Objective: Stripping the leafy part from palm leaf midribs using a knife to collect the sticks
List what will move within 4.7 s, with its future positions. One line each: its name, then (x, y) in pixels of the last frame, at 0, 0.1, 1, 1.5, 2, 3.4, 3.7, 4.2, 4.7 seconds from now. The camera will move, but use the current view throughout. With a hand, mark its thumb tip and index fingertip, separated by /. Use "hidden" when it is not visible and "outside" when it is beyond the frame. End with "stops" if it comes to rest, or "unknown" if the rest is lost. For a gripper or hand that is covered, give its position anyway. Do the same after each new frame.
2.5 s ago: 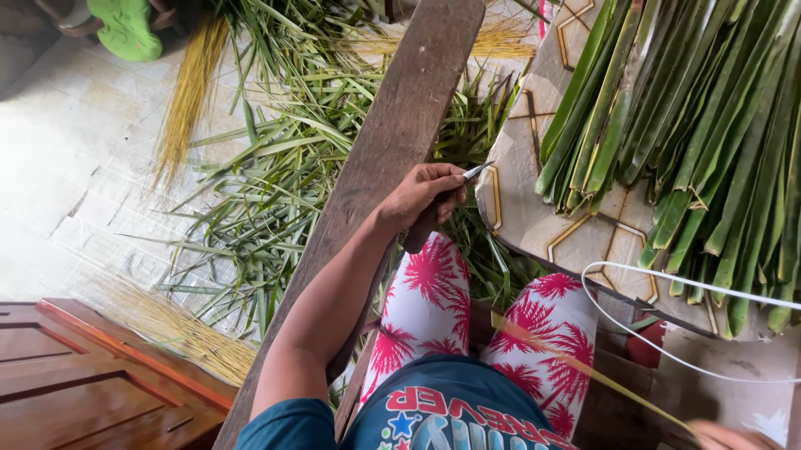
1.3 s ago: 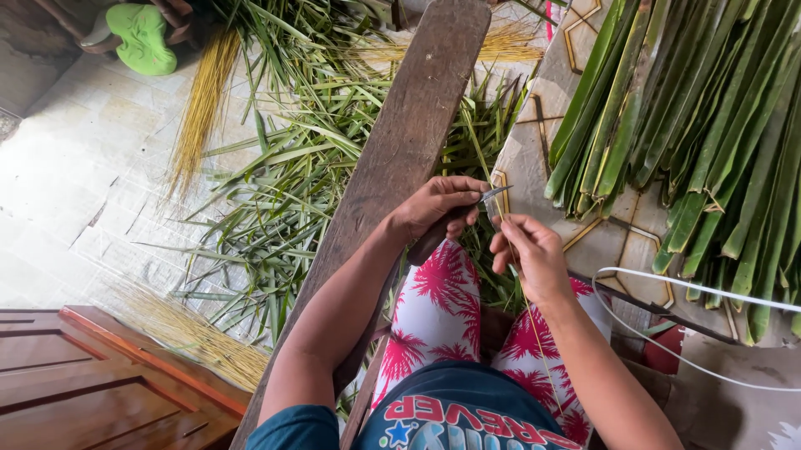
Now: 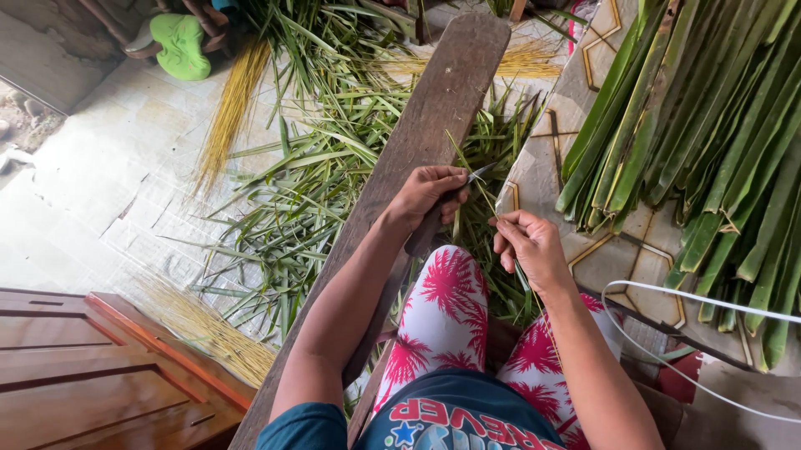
small knife with dark handle: (446, 202) (443, 199) (394, 183) (457, 215) (453, 209) (454, 216) (449, 210) (403, 186) (443, 216)
thin palm midrib stick: (517, 262) (517, 262) (522, 276) (513, 245) stops
left hand: (463, 176)/(467, 174) (456, 171)/(460, 170) (404, 143)/(409, 135) (474, 191)/(482, 183) (468, 187)/(477, 179) (475, 197)/(487, 188) (467, 185)/(477, 179) (409, 140)/(416, 131) (467, 191)/(477, 183)
right hand: (500, 221)/(493, 222) (499, 224)/(492, 224) (512, 245)/(501, 244) (504, 205)/(493, 205) (499, 210)/(490, 211) (503, 209)/(496, 210) (502, 210)/(493, 211) (499, 217)/(491, 220) (506, 208)/(495, 210)

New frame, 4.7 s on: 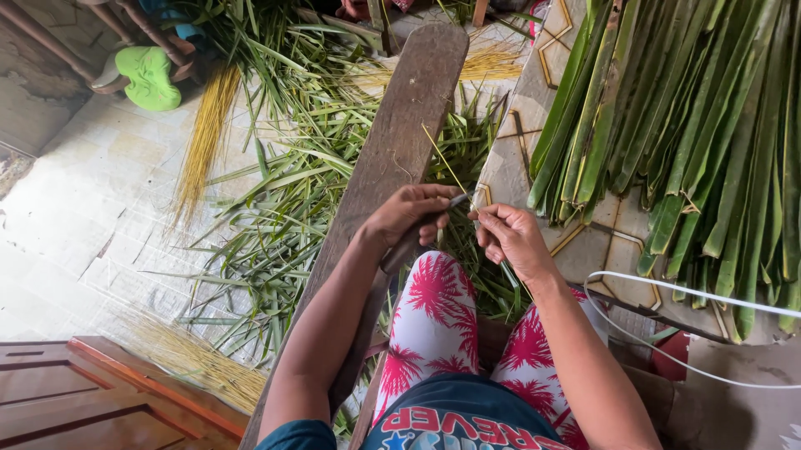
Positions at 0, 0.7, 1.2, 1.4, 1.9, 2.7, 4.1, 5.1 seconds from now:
small knife with dark handle: (423, 225) (390, 202) (402, 207) (394, 204) (424, 212) (158, 242) (178, 347) (435, 215)
thin palm midrib stick: (493, 243) (495, 242) (491, 241) (494, 241) (476, 240) hidden hidden hidden
left hand: (443, 199)/(453, 190) (393, 162)/(399, 149) (418, 187)/(423, 163) (417, 190)/(420, 165) (453, 216)/(457, 203) (166, 207)/(164, 213) (185, 323)/(185, 332) (443, 184)/(454, 189)
right hand: (482, 212)/(472, 214) (478, 222)/(470, 223) (471, 224)/(466, 223) (478, 215)/(473, 214) (466, 232)/(463, 230) (468, 232)/(463, 236) (465, 232)/(461, 237) (463, 240)/(454, 244)

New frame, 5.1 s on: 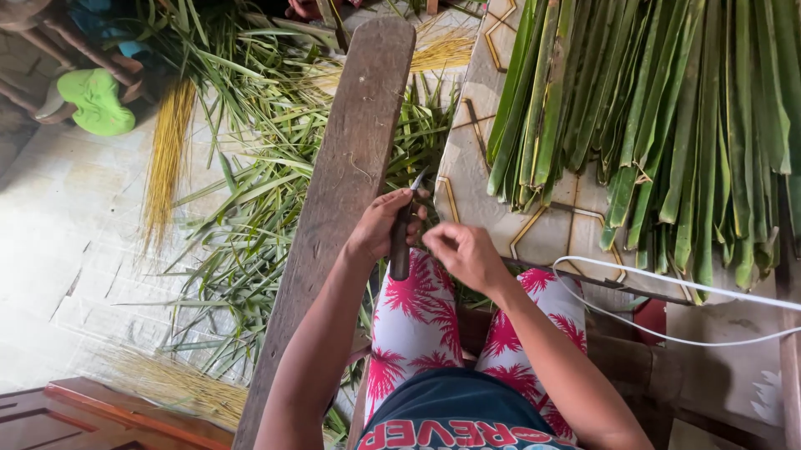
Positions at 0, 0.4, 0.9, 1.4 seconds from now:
right hand: (432, 245)/(424, 250) (570, 367)/(562, 365) (650, 149)/(652, 140) (616, 148)/(634, 131)

